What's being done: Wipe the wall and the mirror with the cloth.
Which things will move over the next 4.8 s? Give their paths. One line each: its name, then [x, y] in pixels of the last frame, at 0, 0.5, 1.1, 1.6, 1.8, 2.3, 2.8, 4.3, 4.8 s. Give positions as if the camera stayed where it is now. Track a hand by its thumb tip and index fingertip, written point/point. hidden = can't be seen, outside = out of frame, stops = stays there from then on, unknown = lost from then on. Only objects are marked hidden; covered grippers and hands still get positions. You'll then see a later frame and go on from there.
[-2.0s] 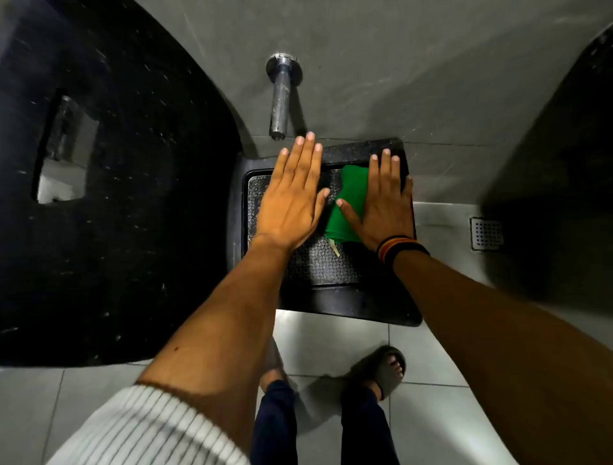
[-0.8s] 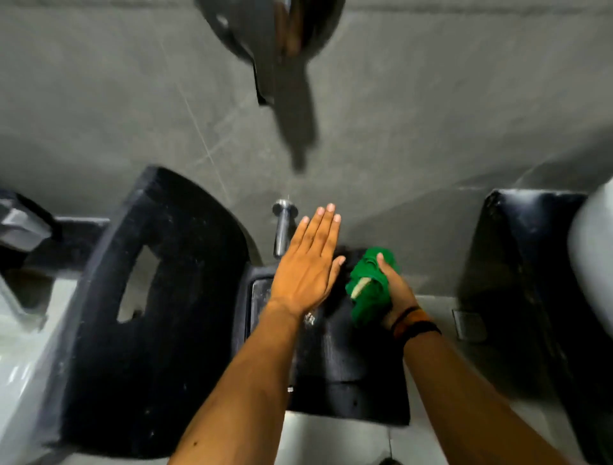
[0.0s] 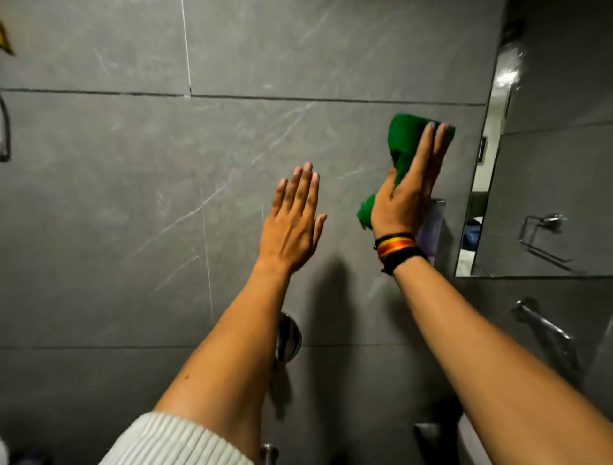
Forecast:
green cloth: [404, 165] [408, 129] [454, 153] [590, 202] [581, 219] [491, 239] [488, 239] [550, 48] outside
left hand: [321, 212]/[309, 175] [328, 139]/[315, 91] [348, 119]/[338, 68] [443, 115]/[438, 71] [461, 116]/[460, 73] [465, 116]/[465, 78] [466, 115]/[466, 78] [459, 117]/[462, 81] [459, 118]/[461, 83]
right hand: [399, 168]/[433, 132] [428, 131]/[434, 63] [481, 133]/[476, 137] [599, 186]/[608, 181] [593, 204]/[609, 197] [495, 238]/[528, 231] [482, 232]/[507, 219] [536, 27]/outside outside

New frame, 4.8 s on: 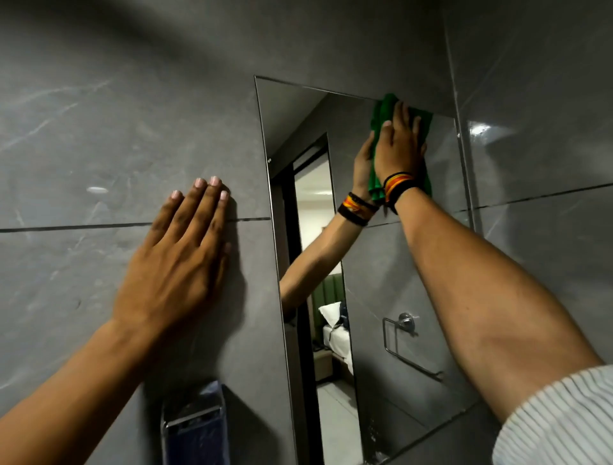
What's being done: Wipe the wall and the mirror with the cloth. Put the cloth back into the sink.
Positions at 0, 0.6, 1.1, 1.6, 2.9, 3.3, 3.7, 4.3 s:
green cloth: [400, 149] [447, 162] [461, 271] [469, 380] [309, 251] [156, 240] outside outside
left hand: [226, 243]/[218, 191] [227, 241]/[217, 190] [227, 243]/[217, 190] [229, 243]/[219, 189] [187, 234]/[179, 177] outside unknown
right hand: [390, 125]/[400, 103] [450, 137]/[463, 131] [465, 253]/[479, 245] [467, 365]/[483, 351] [295, 238]/[321, 213] [107, 217]/[143, 173] outside outside

